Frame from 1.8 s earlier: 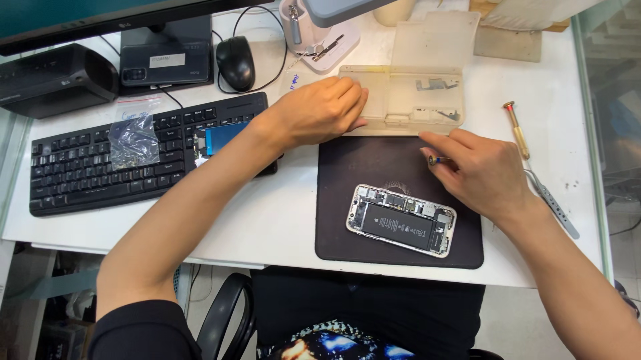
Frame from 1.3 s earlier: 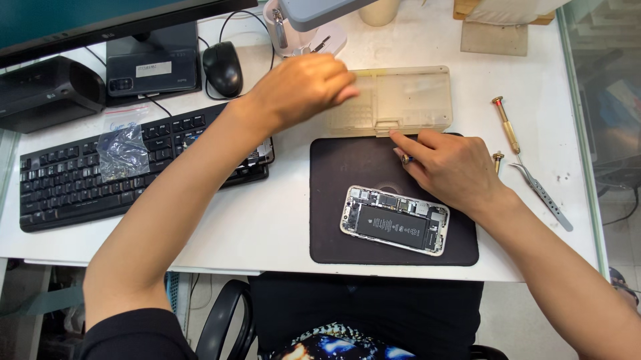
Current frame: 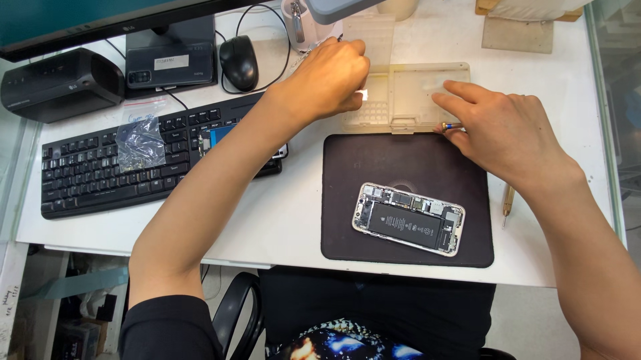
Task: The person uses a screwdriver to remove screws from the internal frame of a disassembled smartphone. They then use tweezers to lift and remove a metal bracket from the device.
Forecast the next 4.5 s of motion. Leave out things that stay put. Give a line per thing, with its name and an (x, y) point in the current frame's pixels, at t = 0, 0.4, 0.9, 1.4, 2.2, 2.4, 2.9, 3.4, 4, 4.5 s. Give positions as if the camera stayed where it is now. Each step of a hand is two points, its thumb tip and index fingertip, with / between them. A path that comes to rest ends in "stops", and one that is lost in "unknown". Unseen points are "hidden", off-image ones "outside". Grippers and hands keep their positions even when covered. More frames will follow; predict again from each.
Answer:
small metal bracket: (363, 95) (379, 127) (410, 184) (412, 203) (415, 214) (410, 211) (410, 208) (379, 209) stops
brass screwdriver with blue collar: (453, 126) (484, 138) (472, 215) (477, 221) (459, 233) (459, 258) (443, 245) (405, 242) (405, 241) (408, 236)
left hand: (353, 99)/(350, 88) (369, 111)/(365, 104) (395, 186)/(404, 179) (403, 205)/(409, 204) (405, 213)/(407, 217) (409, 220)/(416, 210) (361, 244)/(369, 168) (382, 260)/(360, 188) (371, 236)/(369, 213) (367, 238)/(369, 211)
right hand: (446, 135)/(440, 96) (446, 142)/(448, 104) (420, 205)/(425, 179) (423, 209)/(427, 188) (419, 222)/(418, 198) (432, 223)/(420, 213) (427, 224)/(425, 211) (399, 227)/(392, 211) (403, 226)/(387, 214) (394, 224)/(388, 216)

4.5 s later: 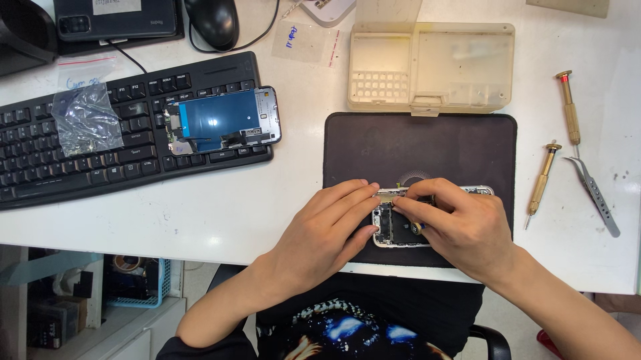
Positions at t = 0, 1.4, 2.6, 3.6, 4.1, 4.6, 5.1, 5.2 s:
brass screwdriver with blue collar: (421, 228) (421, 240) (425, 248) stops
left hand: (376, 233)/(378, 201) (368, 226)/(374, 201) (371, 228)/(381, 201) (373, 228)/(382, 201) (363, 217)/(383, 197) (380, 241)/(383, 200) (381, 260)/(381, 201) (381, 258)/(381, 202)
right hand: (405, 212)/(399, 204) (408, 225)/(397, 208) (414, 235)/(401, 214) stops

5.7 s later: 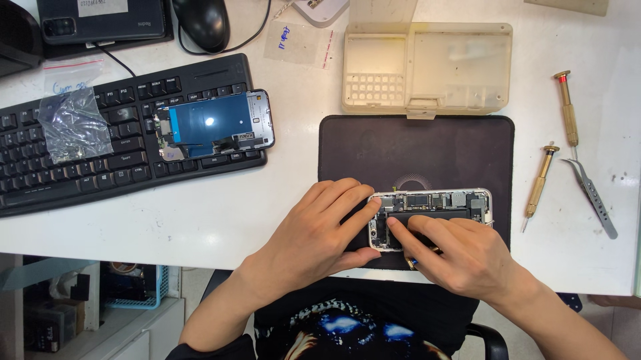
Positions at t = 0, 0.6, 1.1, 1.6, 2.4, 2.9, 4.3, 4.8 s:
opened white smartphone body: (430, 220) (430, 220) (428, 221) (426, 225) (427, 225) (427, 230) (425, 225) (417, 223)
brass screwdriver with blue collar: (416, 261) (415, 254) (414, 260) (536, 191) (529, 192) stops
brass screwdriver with black collar: (539, 185) (539, 185) (539, 185) (539, 185) (558, 202) outside (463, 156) (394, 218)
left hand: (375, 260)/(375, 204) (374, 260)/(375, 204) (373, 258)/(374, 203) (369, 257)/(371, 204) (369, 259)/(370, 206) (369, 263)/(371, 212) (371, 257)/(366, 208) (366, 229)/(371, 201)
right hand: (407, 244)/(393, 223) (407, 235)/(391, 213) (402, 240)/(388, 217) (524, 185)/(535, 171) (538, 184)/(556, 176) (601, 121)/(604, 107) (444, 126)/(488, 65) (391, 198)/(409, 142)

